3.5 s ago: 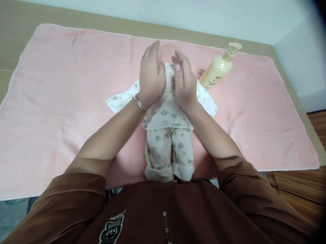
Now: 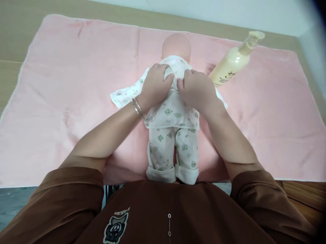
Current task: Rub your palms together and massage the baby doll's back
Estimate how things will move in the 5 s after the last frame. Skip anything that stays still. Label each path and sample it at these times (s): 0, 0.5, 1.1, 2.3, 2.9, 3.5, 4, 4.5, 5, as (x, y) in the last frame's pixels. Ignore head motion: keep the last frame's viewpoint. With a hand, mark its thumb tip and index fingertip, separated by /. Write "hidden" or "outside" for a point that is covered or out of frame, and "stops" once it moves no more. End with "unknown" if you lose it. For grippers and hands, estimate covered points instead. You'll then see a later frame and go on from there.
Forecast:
left hand: (170, 76)/(172, 78) (172, 75)/(170, 79) (172, 73)/(170, 75) (170, 73)/(169, 77) (172, 75)/(171, 73) (172, 77)/(171, 71) (171, 81)/(174, 70) (170, 73)/(169, 70) (167, 73)/(171, 74)
right hand: (180, 77)/(183, 83) (178, 70)/(183, 80) (180, 66)/(183, 78) (178, 77)/(179, 75) (175, 79)/(172, 79) (178, 73)/(184, 72) (181, 65)/(185, 74) (182, 73)/(181, 77) (179, 81)/(179, 69)

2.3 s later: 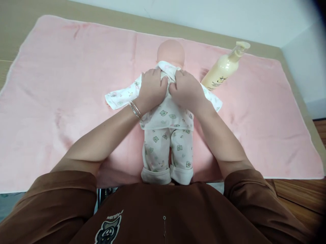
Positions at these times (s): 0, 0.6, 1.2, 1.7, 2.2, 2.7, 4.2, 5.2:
left hand: (165, 77)/(165, 80) (167, 79)/(166, 77) (167, 81)/(166, 75) (166, 84)/(169, 74) (165, 77)/(164, 73) (163, 76)/(166, 78) (166, 77)/(164, 73) (164, 77)/(165, 81)
right hand: (172, 81)/(174, 78) (170, 83)/(167, 82) (172, 77)/(179, 77) (175, 69)/(179, 78) (176, 77)/(175, 81) (174, 84)/(174, 74) (173, 70)/(178, 77) (172, 78)/(177, 79)

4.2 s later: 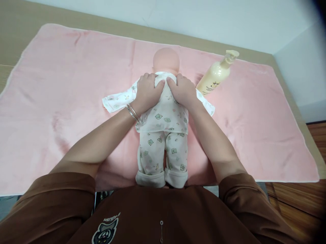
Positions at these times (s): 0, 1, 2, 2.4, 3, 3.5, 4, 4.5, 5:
left hand: (161, 82)/(160, 78) (160, 82)/(161, 86) (160, 88)/(165, 84) (160, 88)/(164, 86) (159, 82)/(160, 83) (161, 81)/(159, 81) (160, 82)/(160, 80) (158, 84)/(162, 85) (161, 87)/(164, 88)
right hand: (168, 75)/(174, 82) (167, 83)/(172, 84) (170, 79)/(174, 84) (171, 81)/(173, 85) (168, 84)/(172, 87) (167, 76)/(173, 84) (167, 77)/(173, 85) (164, 86)/(171, 81) (171, 81)/(175, 83)

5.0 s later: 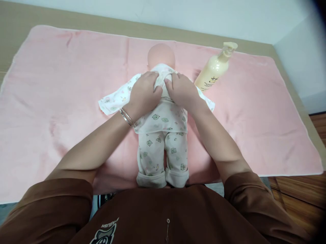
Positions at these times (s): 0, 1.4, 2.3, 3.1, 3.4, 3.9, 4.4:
left hand: (157, 86)/(161, 86) (157, 79)/(157, 82) (158, 80)/(155, 78) (156, 80)/(156, 85) (158, 86)/(159, 90) (158, 82)/(159, 84) (158, 80)/(155, 82)
right hand: (167, 79)/(172, 80) (165, 83)/(168, 88) (163, 76)/(170, 79) (166, 84)/(166, 89) (165, 77)/(169, 84) stops

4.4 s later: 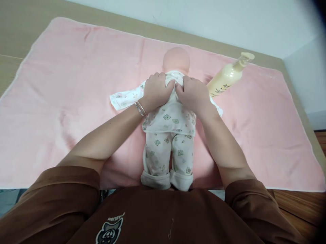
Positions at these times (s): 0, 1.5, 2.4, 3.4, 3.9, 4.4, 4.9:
left hand: (171, 81)/(168, 83) (171, 81)/(167, 85) (175, 89)/(173, 92) (171, 81)/(170, 86) (173, 81)/(170, 80) (173, 81)/(170, 80) (173, 90)/(175, 89)
right hand: (178, 83)/(181, 87) (179, 87)/(183, 84) (181, 79)/(183, 88) (176, 85)/(181, 84) (178, 82)/(182, 80) (178, 81)/(182, 80) (179, 81)/(185, 75)

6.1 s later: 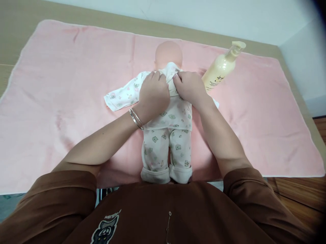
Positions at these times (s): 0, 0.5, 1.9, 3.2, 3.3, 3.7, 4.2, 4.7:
left hand: (170, 83)/(167, 88) (165, 80)/(164, 82) (164, 78)/(163, 77) (163, 79)/(163, 75) (164, 78)/(163, 74) (164, 79)/(162, 69) (166, 64)/(161, 67) outside/(237, 46)
right hand: (176, 74)/(176, 85) (171, 78)/(175, 85) (172, 78)/(177, 69) (170, 85)/(169, 72) (171, 84)/(170, 70) (171, 80)/(177, 68) (192, 65)/(185, 65) (232, 38)/(220, 40)

